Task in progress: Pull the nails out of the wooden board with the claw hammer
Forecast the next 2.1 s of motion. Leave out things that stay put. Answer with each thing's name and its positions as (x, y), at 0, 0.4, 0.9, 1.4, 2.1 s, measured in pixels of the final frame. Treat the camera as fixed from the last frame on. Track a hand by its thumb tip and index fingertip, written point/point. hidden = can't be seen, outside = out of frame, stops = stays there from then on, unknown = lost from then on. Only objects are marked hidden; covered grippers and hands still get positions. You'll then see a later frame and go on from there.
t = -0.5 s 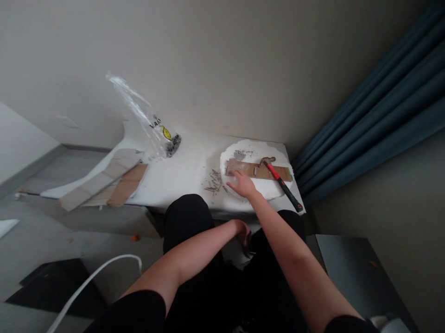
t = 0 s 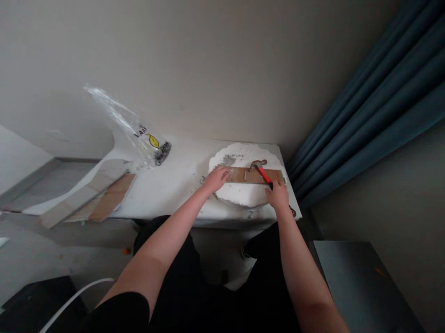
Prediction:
small metal nail: hidden hidden hidden (207, 176) (220, 170)
left hand: (231, 177)/(232, 177) (206, 176)/(207, 175) (206, 202)/(204, 202) (208, 178)/(208, 177) (221, 171)/(223, 173)

